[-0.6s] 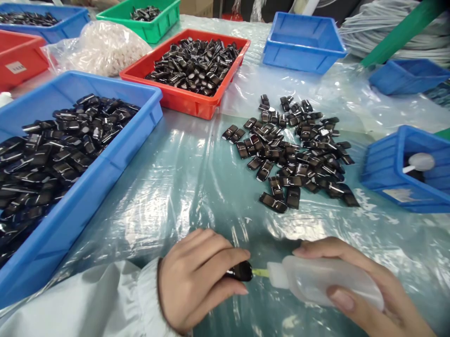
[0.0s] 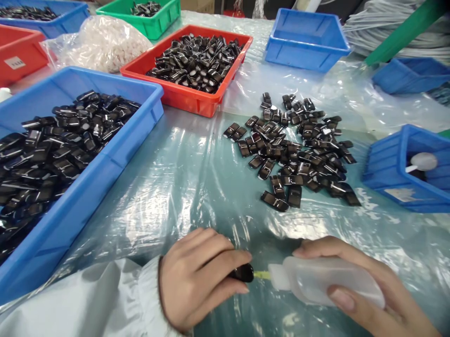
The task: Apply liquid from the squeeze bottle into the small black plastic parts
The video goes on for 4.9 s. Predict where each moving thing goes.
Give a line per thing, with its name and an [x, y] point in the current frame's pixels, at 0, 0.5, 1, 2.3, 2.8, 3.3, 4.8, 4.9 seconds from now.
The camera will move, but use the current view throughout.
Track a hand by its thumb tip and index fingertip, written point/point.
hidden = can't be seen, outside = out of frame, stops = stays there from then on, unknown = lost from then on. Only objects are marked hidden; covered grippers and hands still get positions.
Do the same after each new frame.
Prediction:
translucent squeeze bottle with yellow nozzle: [325, 283] [331, 274] [340, 210] [337, 209] [337, 209] [341, 216] [336, 284] [337, 283]
small black plastic part: [241, 272] [232, 254] [225, 240] [241, 291] hidden hidden hidden hidden
left hand: [250, 283]/[254, 256] [237, 261]/[244, 238] [225, 246]/[235, 228] [245, 311]/[257, 271] unknown
right hand: [320, 277]/[299, 257] [328, 267]/[307, 250] [323, 220]/[337, 201] [258, 296]/[265, 285] unknown

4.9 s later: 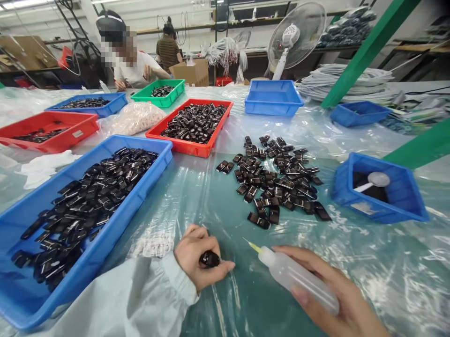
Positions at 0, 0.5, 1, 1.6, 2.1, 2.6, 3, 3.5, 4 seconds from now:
small black plastic part: [210, 259] [219, 245] [220, 245] [225, 254] [228, 261] [229, 266] [229, 267] [234, 262] [233, 262]
left hand: [231, 261]/[213, 263] [227, 250]/[232, 236] [225, 249]/[231, 239] [227, 255]/[235, 246] [234, 266]/[239, 254] [234, 270]/[241, 259] [237, 273]/[242, 254] [230, 266]/[243, 251] [232, 266]/[242, 252]
right hand: [288, 281]/[273, 254] [287, 276]/[282, 259] [282, 278]/[276, 264] [279, 281]/[272, 264] [284, 278]/[272, 265] [285, 274]/[274, 267] [285, 274]/[276, 269] [289, 275]/[278, 261] [292, 280]/[282, 263]

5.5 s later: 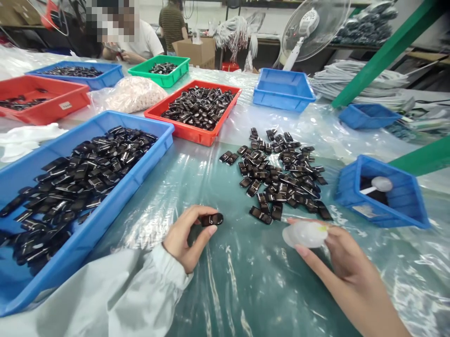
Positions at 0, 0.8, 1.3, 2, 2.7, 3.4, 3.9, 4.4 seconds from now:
translucent squeeze bottle with yellow nozzle: [306, 235] [312, 237] [312, 237] [312, 237] [318, 238] [308, 230] [299, 246] [289, 265]
small black plastic part: [212, 220] [220, 236] [231, 257] [238, 273] hidden hidden hidden hidden
small black plastic part: [226, 156] [226, 156] [226, 156] [226, 156] [227, 155] [208, 229] [222, 239] [216, 256]
left hand: [212, 225]/[217, 215] [219, 239]/[227, 229] [231, 263]/[241, 251] [216, 268]/[230, 254] [223, 164]/[228, 152] [210, 208]/[214, 224] [221, 239]/[236, 239] [221, 254]/[217, 261]
right hand: [300, 242]/[302, 226] [242, 249]/[232, 254] [246, 260]/[248, 263] [251, 283]/[241, 278] [302, 237]/[295, 215] [296, 233]/[290, 214] unknown

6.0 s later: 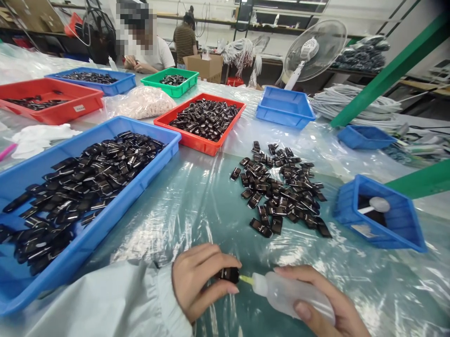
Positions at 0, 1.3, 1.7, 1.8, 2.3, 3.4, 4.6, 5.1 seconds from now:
translucent squeeze bottle with yellow nozzle: hidden [296, 297] [297, 298] [298, 298] [299, 300] [306, 249] stops
small black plastic part: [229, 274] [233, 273] [231, 268] [232, 269] [235, 277] [220, 250] [227, 266] [230, 283]
left hand: [241, 287]/[242, 266] [230, 275]/[241, 264] [230, 272]/[243, 256] [231, 273]/[244, 257] [233, 280]/[244, 265] [219, 253]/[230, 241] [227, 269]/[239, 257] [230, 282]/[243, 268]

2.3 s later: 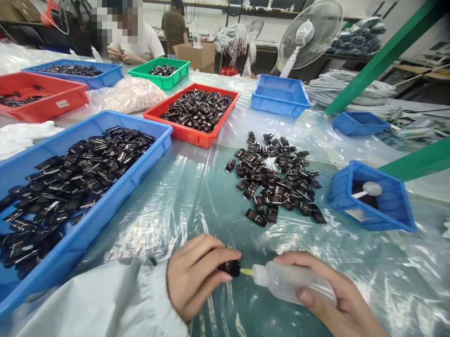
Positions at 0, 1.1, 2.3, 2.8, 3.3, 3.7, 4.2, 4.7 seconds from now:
translucent squeeze bottle with yellow nozzle: [294, 285] [301, 236] [301, 236] [301, 236] [301, 236] [301, 237] [299, 240] [285, 241]
small black plastic part: [229, 268] [215, 241] [223, 255] [226, 270] [83, 157] hidden hidden hidden
small black plastic part: [231, 165] [231, 165] [231, 165] [231, 165] [231, 165] [231, 165] [222, 190] [214, 227]
left hand: [228, 270]/[240, 255] [214, 245]/[225, 232] [222, 260]/[234, 248] [225, 273]/[238, 258] [118, 182]/[103, 144] [227, 181]/[221, 176] [223, 190]/[224, 185] [218, 226]/[219, 222]
right hand: [289, 278]/[277, 265] [307, 247]/[316, 226] [244, 254]/[242, 259] [236, 266]/[238, 270] [388, 275]/outside [289, 238]/[287, 223] [293, 245]/[288, 224] [279, 246]/[276, 229]

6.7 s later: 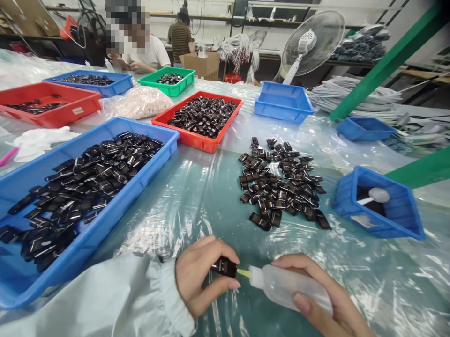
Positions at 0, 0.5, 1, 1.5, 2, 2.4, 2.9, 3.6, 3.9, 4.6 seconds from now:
translucent squeeze bottle with yellow nozzle: hidden [295, 291] [298, 288] [298, 279] [299, 283] [308, 261] [239, 241] stops
small black plastic part: [225, 267] [228, 276] [233, 268] [232, 257] [233, 262] [217, 233] [218, 233] [226, 250] [229, 257] [241, 296]
left hand: [240, 275]/[235, 264] [247, 290]/[238, 275] [238, 275]/[246, 261] [226, 256]/[240, 246] [226, 260]/[242, 253] [214, 237]/[224, 228] [214, 236]/[225, 229] [223, 251]/[234, 243] [226, 257]/[237, 249] [239, 301]/[256, 282]

